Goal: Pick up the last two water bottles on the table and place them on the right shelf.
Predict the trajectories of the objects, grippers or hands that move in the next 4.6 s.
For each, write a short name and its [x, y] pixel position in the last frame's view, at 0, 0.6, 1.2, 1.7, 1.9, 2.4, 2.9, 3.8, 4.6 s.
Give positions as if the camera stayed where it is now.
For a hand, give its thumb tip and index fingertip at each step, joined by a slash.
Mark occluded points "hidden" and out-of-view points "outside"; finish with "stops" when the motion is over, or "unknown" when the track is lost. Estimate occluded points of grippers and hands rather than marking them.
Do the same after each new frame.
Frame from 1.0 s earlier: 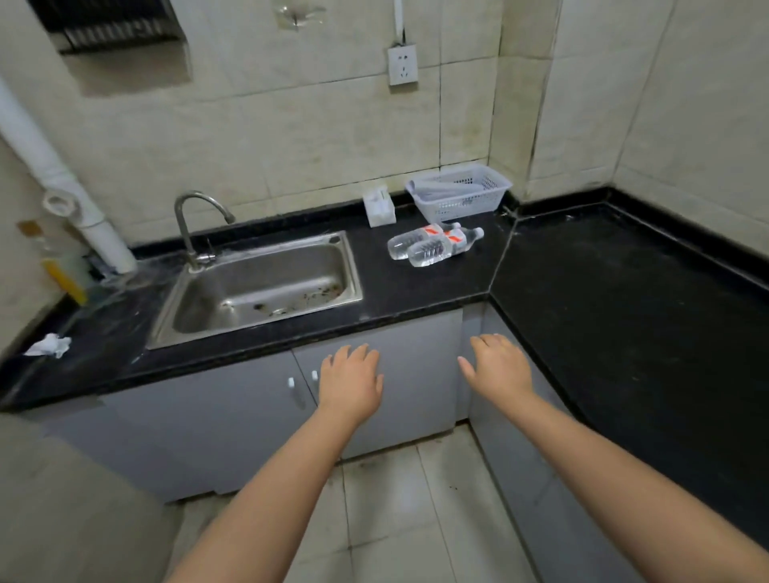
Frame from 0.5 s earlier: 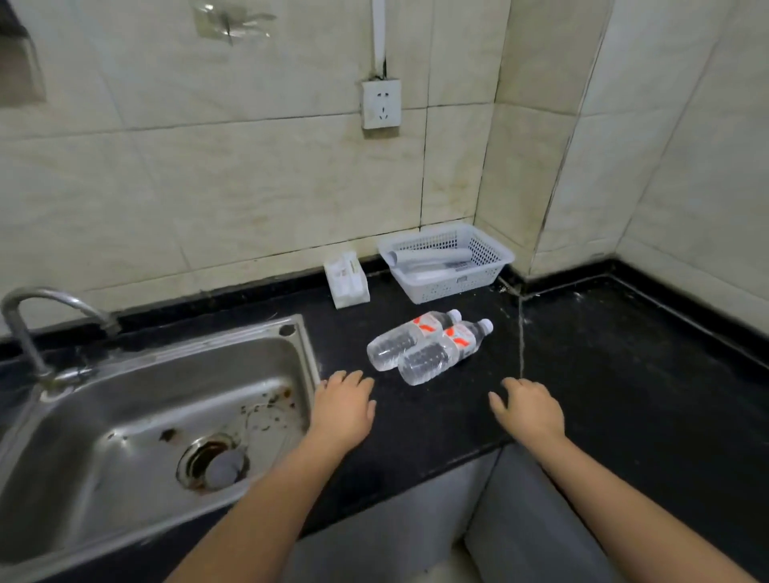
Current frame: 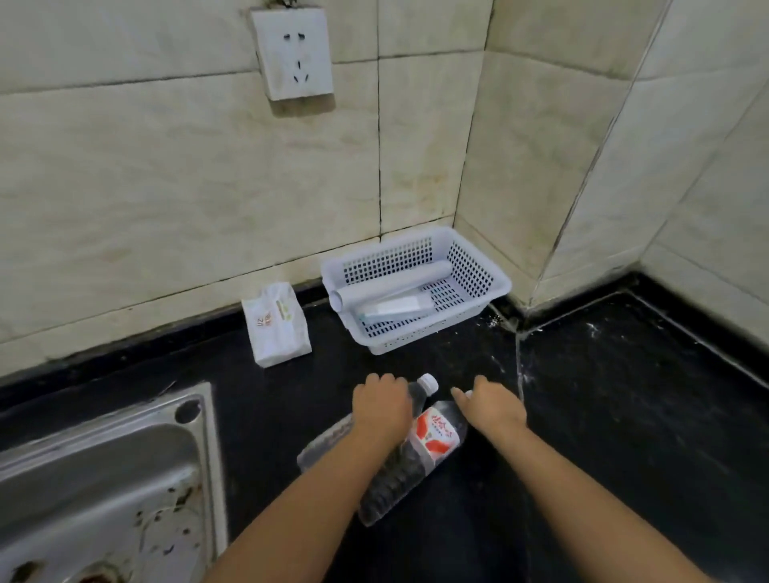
clear water bottle with red and white label: [354, 430] [358, 435] outside hidden hidden hidden hidden hidden hidden
clear water bottle with red and white label: [416, 457] [436, 479] outside hidden hidden hidden hidden hidden hidden
left hand: [409, 396]/[401, 384] [418, 378]/[408, 361] outside unknown
right hand: [455, 385]/[476, 389] [480, 400]/[487, 405] outside unknown

